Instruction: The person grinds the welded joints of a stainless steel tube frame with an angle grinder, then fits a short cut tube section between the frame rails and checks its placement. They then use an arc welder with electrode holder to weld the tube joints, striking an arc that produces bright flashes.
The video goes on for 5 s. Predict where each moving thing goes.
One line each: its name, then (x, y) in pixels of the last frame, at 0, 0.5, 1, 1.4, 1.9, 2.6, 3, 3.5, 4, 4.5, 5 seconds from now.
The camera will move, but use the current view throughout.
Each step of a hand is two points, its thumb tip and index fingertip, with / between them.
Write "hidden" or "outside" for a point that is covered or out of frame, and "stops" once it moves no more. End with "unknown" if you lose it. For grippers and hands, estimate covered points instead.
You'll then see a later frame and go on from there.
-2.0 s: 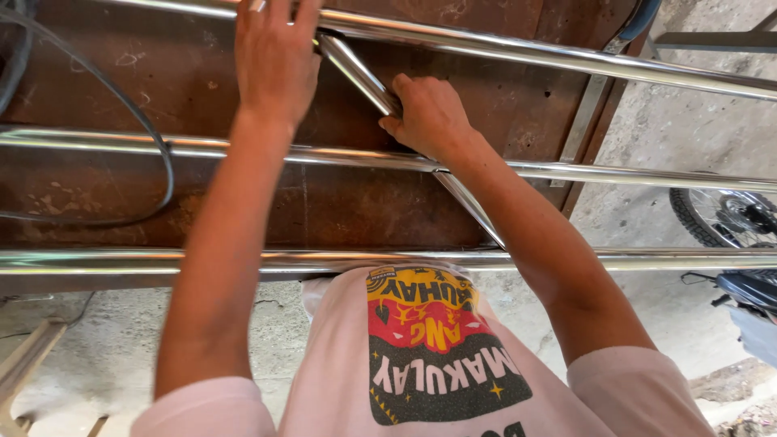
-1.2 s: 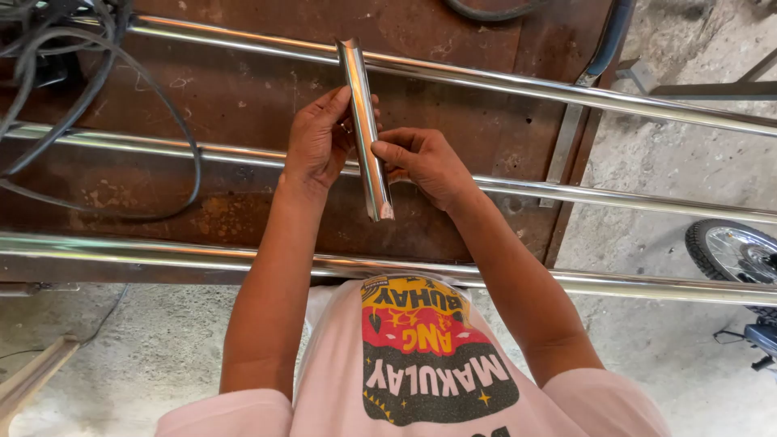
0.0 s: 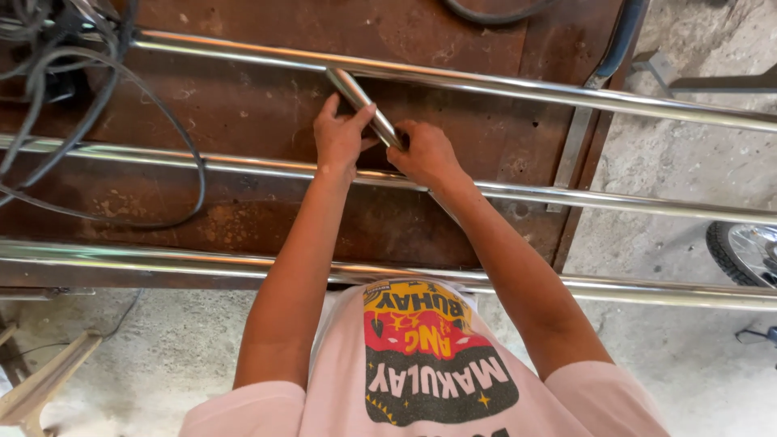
short notched stainless steel tube: (373, 117) (384, 126) (375, 123) (374, 117) (375, 116) (367, 101) (353, 98) (357, 101) (366, 110) (411, 198) (383, 147)
left hand: (373, 105)/(337, 99) (330, 82)/(336, 83) (325, 82)/(326, 78) (325, 89)/(318, 73) (327, 87)/(323, 74) (334, 71)/(326, 79) (316, 66)/(309, 69) (319, 68)/(311, 70) (359, 120)/(344, 107) (399, 176)/(411, 199) (394, 157)/(384, 161)
right hand: (388, 157)/(396, 135) (398, 155)/(402, 137) (394, 154)/(395, 132) (392, 147)/(397, 130) (393, 145)/(399, 131) (383, 135)/(396, 116) (375, 134)/(389, 115) (378, 138)/(392, 119) (395, 148)/(391, 120) (423, 163)/(425, 158) (431, 170)/(429, 159)

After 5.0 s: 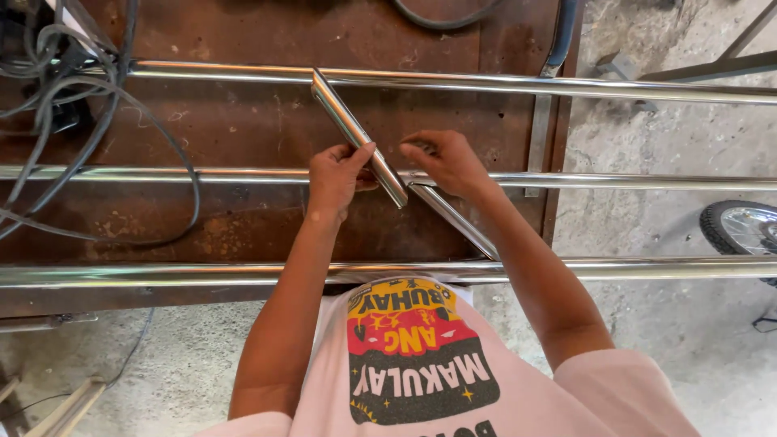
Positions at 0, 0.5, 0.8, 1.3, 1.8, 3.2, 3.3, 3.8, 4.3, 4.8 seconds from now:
short notched stainless steel tube: (359, 138) (360, 136) (361, 135) (363, 131) (363, 134) (356, 126) (359, 126) (360, 122) (368, 161) (387, 176)
left hand: (370, 146)/(363, 153) (386, 146)/(364, 145) (370, 126)/(353, 130) (361, 114)/(345, 129) (353, 111)/(302, 100) (355, 106)/(329, 119) (352, 105)/(332, 119) (337, 107)/(334, 118) (362, 143)/(350, 143) (393, 170)/(374, 155)
right hand: (406, 153)/(404, 145) (391, 187)/(386, 157) (394, 178)/(389, 152) (390, 163)/(392, 140) (390, 167)/(395, 146) (387, 162)/(392, 142) (388, 158)/(392, 139) (390, 158)/(394, 138) (414, 201)/(405, 186) (407, 224)/(400, 197)

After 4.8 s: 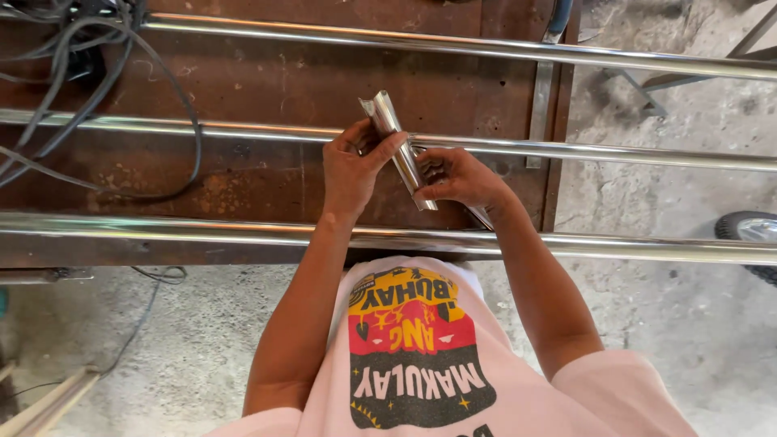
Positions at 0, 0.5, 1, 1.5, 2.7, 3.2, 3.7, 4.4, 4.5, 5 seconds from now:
short notched stainless steel tube: (401, 151) (371, 177) (371, 184) (372, 190) (369, 195) (373, 190) (385, 191) (253, 188) (218, 187) (19, 179)
left hand: (408, 140)/(389, 125) (369, 162)/(357, 165) (362, 165)/(340, 170) (365, 174)/(323, 158) (355, 170)/(321, 167) (361, 167)/(332, 166) (375, 165)/(349, 167) (255, 203)/(240, 189) (217, 207)/(200, 189) (21, 192)/(32, 191)
right hand: (418, 203)/(412, 175) (394, 210)/(397, 186) (388, 218)/(397, 191) (396, 217)/(401, 199) (385, 218)/(399, 209) (390, 219)/(400, 204) (400, 219)/(409, 197) (287, 223)/(283, 207) (257, 225)/(250, 207) (71, 218)/(64, 196)

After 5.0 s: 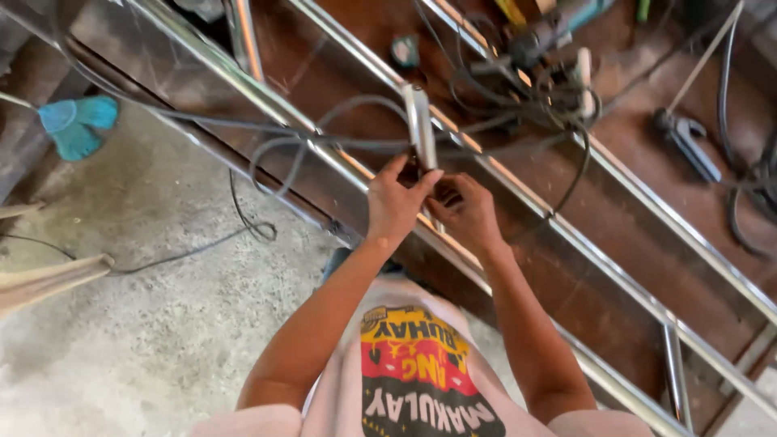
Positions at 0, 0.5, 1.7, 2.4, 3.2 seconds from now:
short notched stainless steel tube: (425, 148) outside outside outside outside
left hand: (442, 171)/(408, 155) (213, 51)/(195, 36) (85, 51)/(76, 47) (113, 49)/(106, 59) (139, 65)/(129, 59)
right hand: (424, 202)/(436, 183) (339, 23)/(352, 1) outside outside outside

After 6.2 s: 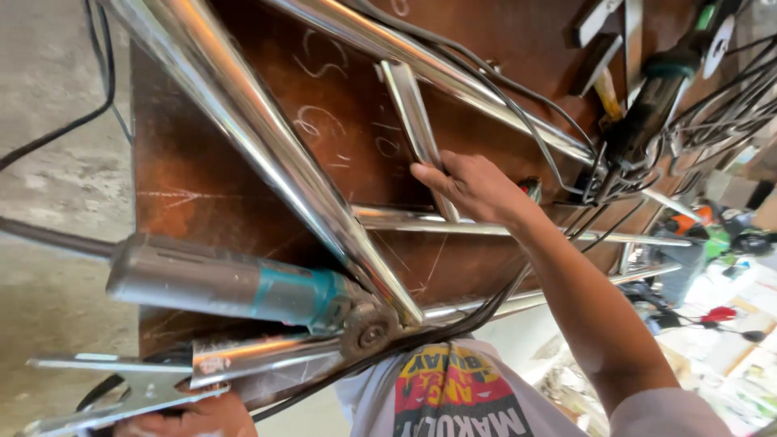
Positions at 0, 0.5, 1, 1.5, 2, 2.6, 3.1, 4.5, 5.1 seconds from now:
short notched stainless steel tube: (420, 140) (460, 196) (612, 371) (633, 357) (655, 298) (642, 249) (648, 251) stops
right hand: (411, 170)/(436, 188) (479, 259)/(483, 229) (601, 399)/(595, 382) (612, 381)/(609, 364) (644, 327)/(642, 308) (672, 287)/(669, 276) (663, 279)/(658, 271) (660, 285)/(656, 275) (646, 273)/(647, 266)

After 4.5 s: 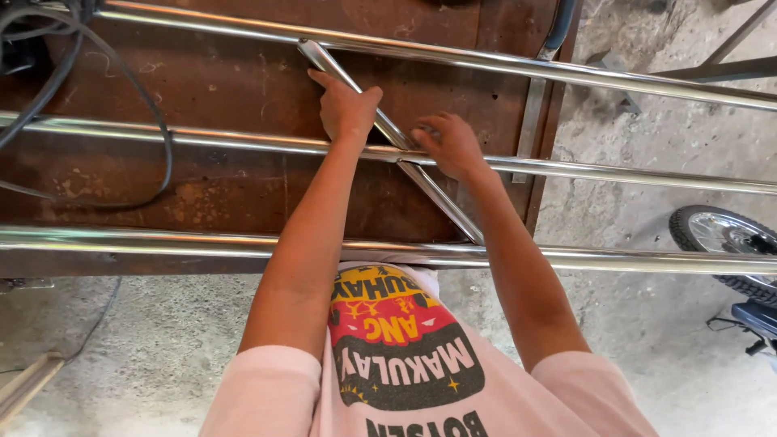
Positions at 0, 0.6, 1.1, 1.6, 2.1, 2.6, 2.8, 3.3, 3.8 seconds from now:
right hand: (416, 136)/(420, 125) (381, 127)/(392, 116) (383, 123)/(398, 117) (376, 119)/(392, 114) (379, 119)/(393, 120) (399, 111)/(406, 105) (515, 74)/(527, 40) (561, 83)/(556, 61) (563, 82)/(560, 57)

